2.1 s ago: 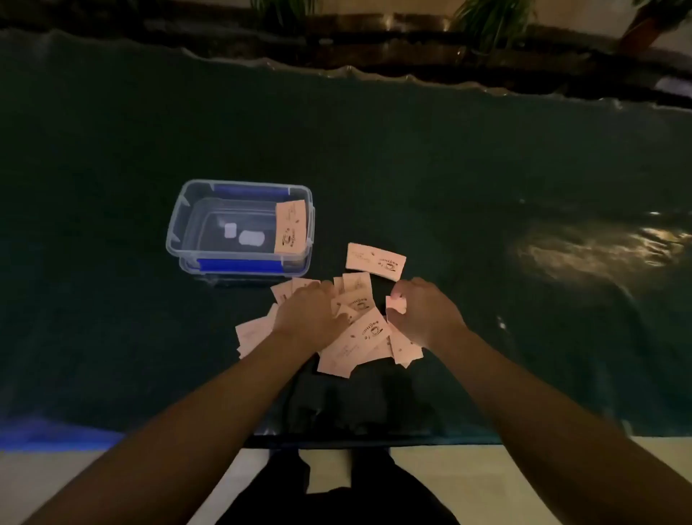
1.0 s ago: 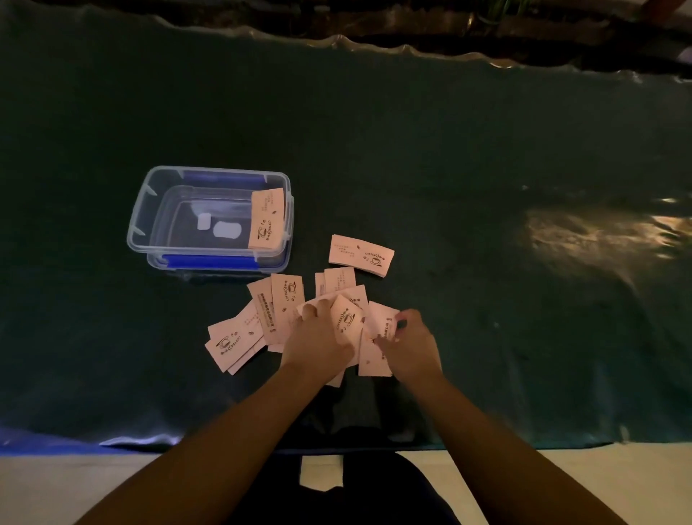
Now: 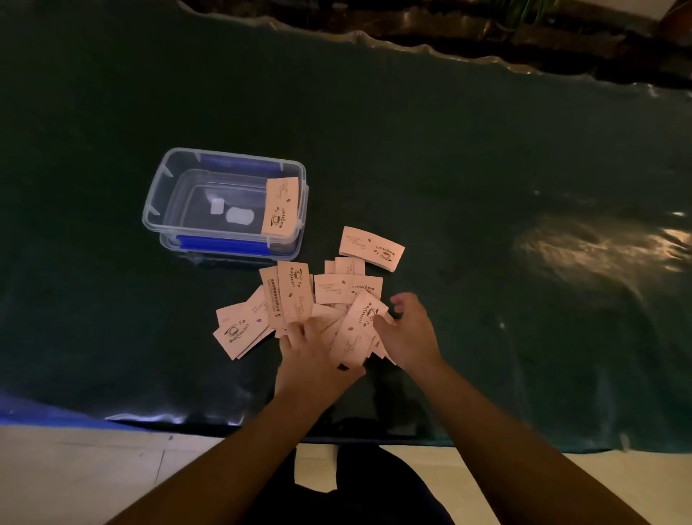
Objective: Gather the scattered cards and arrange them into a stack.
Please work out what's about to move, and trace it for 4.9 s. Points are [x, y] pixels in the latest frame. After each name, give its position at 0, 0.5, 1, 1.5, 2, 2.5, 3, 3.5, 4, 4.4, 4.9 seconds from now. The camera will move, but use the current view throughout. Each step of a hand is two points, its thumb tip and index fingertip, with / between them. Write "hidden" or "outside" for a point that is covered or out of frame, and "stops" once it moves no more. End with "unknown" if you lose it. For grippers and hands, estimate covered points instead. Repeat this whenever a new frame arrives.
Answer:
bunch of pink cards: [357, 330] [362, 336] [355, 340] [350, 336] [364, 334] [372, 322] [378, 300] [372, 298] [391, 298] [390, 339] [409, 316]
left hand: [364, 367]/[314, 320] [362, 368]/[326, 322] [369, 375]/[342, 324] [340, 355]/[326, 312] [353, 355]/[342, 315] [355, 352]/[338, 319] [339, 298]/[334, 256] [352, 301]/[361, 268] [371, 363]/[358, 334] [369, 342]/[361, 340] [350, 300]/[330, 271]
right hand: [378, 319]/[391, 299] [375, 337]/[385, 314] [372, 369]/[352, 320] [363, 352]/[365, 319] [375, 348]/[377, 314] [380, 345]/[391, 309] [386, 323]/[397, 286] [372, 318]/[380, 282] [392, 322]/[407, 293] [383, 366]/[400, 335] [385, 327]/[406, 314]

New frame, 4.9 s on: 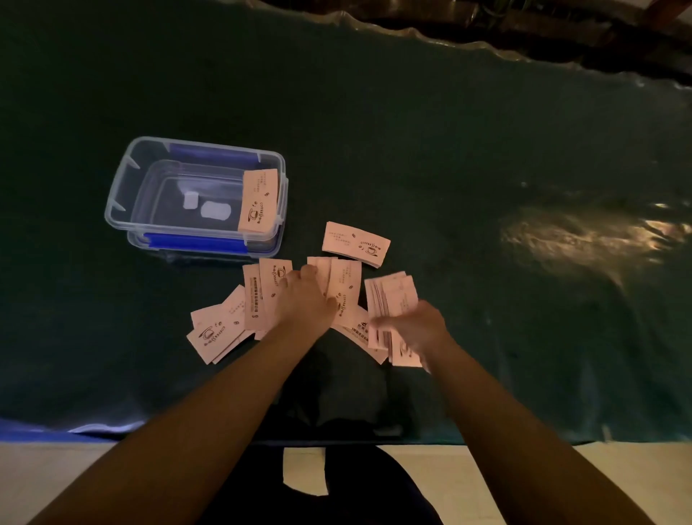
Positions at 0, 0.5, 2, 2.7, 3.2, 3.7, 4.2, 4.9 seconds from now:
bunch of pink cards: [394, 314] [373, 293] [350, 317] [349, 295] [331, 293] [315, 296] [339, 301] [340, 298]
left hand: [332, 298]/[311, 268] [349, 296]/[331, 276] [295, 306]/[281, 293] [272, 313]/[286, 289] [247, 305]/[277, 289] [281, 275]/[294, 262] [280, 317]/[276, 276] [334, 341]/[313, 281]
right hand: [368, 325]/[390, 311] [344, 282]/[379, 286] [341, 302]/[345, 301] [339, 276]/[344, 272] [319, 278]/[321, 269] [307, 286]/[303, 275] [337, 286]/[337, 272] [341, 282]/[332, 274]

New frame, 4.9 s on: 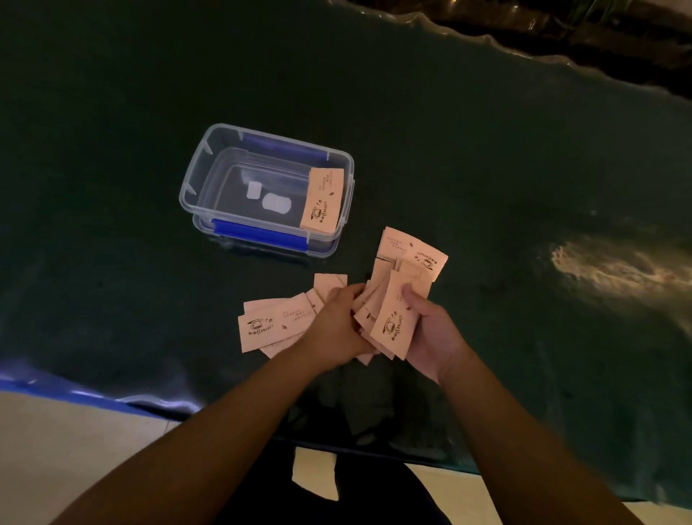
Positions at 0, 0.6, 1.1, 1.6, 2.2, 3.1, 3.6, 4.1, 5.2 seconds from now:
bunch of pink cards: [395, 308] [379, 317] [313, 318] [307, 322] [368, 314] [340, 317] [366, 313] [368, 315] [301, 298]
left hand: [386, 352]/[368, 287] [272, 347]/[220, 285] [260, 343]/[228, 308] [272, 324]/[287, 314] [325, 331]/[311, 292] [314, 329]/[310, 293] [298, 315]/[227, 293] [285, 304]/[233, 277] [267, 327]/[233, 294]
right hand: [398, 292]/[389, 282] [375, 300]/[374, 292] [309, 303]/[306, 291] [308, 305]/[306, 293] [366, 298]/[366, 287] [327, 296]/[344, 289] [357, 289]/[369, 279] [360, 290]/[372, 279] [280, 293]/[285, 269]

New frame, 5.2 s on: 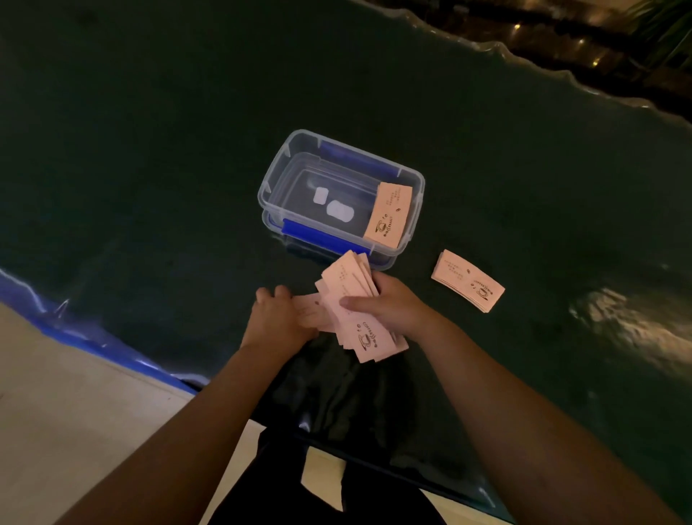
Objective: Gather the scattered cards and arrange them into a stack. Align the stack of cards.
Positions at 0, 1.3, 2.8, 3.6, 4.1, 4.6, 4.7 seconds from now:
bunch of pink cards: [358, 308] [400, 335] [479, 278] [480, 303] [472, 341] [468, 304] [467, 301]
left hand: [318, 331]/[289, 293] [399, 294]/[395, 294] [486, 265]/[422, 254] [479, 293]/[465, 280] [479, 343]/[482, 284] [466, 345]/[470, 282] [467, 342]/[469, 278]
right hand: [339, 301]/[345, 278] [401, 306]/[403, 286] [500, 276]/[508, 282] [505, 312]/[498, 304] [469, 366]/[464, 305] [449, 340]/[478, 286] [448, 339]/[479, 281]

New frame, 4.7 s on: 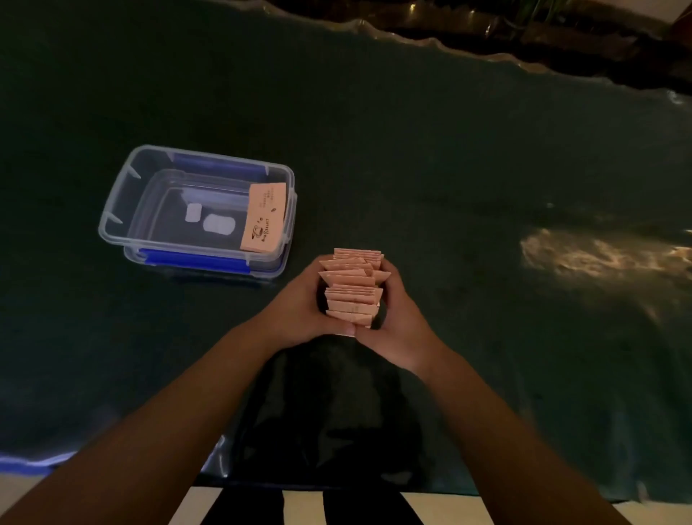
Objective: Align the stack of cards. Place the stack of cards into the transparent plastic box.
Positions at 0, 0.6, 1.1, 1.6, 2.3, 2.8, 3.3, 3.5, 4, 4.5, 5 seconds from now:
bunch of pink cards: [354, 288] [352, 299] [351, 302] [353, 299] [361, 298] [361, 304] stops
left hand: [358, 332]/[352, 264] [372, 345]/[350, 260] [374, 347]/[349, 257] [373, 337]/[358, 273] [358, 325]/[345, 269] [353, 339]/[336, 273] [351, 335]/[341, 256] [351, 335]/[347, 263] [346, 334]/[335, 267] [343, 339]/[337, 273] [353, 342]/[344, 278]
right hand: [344, 333]/[365, 264] [356, 283]/[361, 272] [361, 270]/[366, 267] [339, 277]/[359, 262] [358, 343]/[384, 290] [370, 335]/[397, 272] [369, 338]/[399, 266] [370, 337]/[395, 268] [373, 335]/[400, 270] [373, 335]/[389, 276] [381, 339]/[394, 272]

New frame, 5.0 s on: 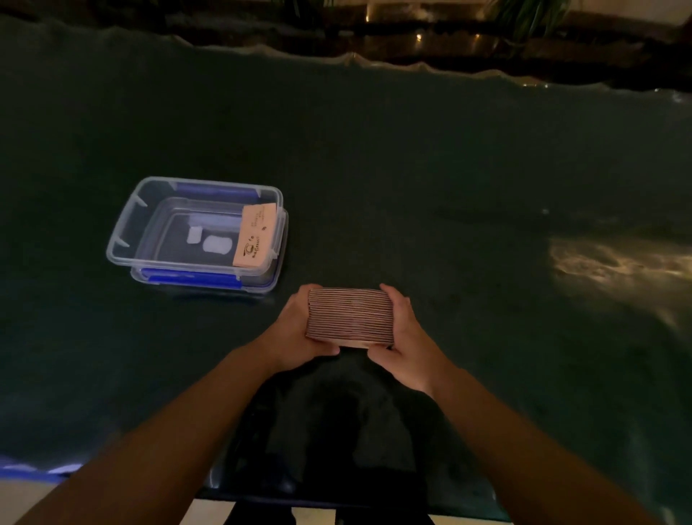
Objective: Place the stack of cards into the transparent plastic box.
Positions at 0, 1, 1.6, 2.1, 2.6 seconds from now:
bunch of pink cards: [349, 316] [164, 198] [192, 202] [209, 227] [212, 227]
left hand: [339, 352]/[331, 291] [151, 216]/[162, 188] [184, 195]/[197, 192] [211, 213]/[216, 220] [217, 226]/[218, 234]
right hand: [366, 349]/[379, 284] [167, 244]/[192, 225] [193, 204]/[198, 198] [214, 217]/[206, 224] [219, 230]/[210, 232]

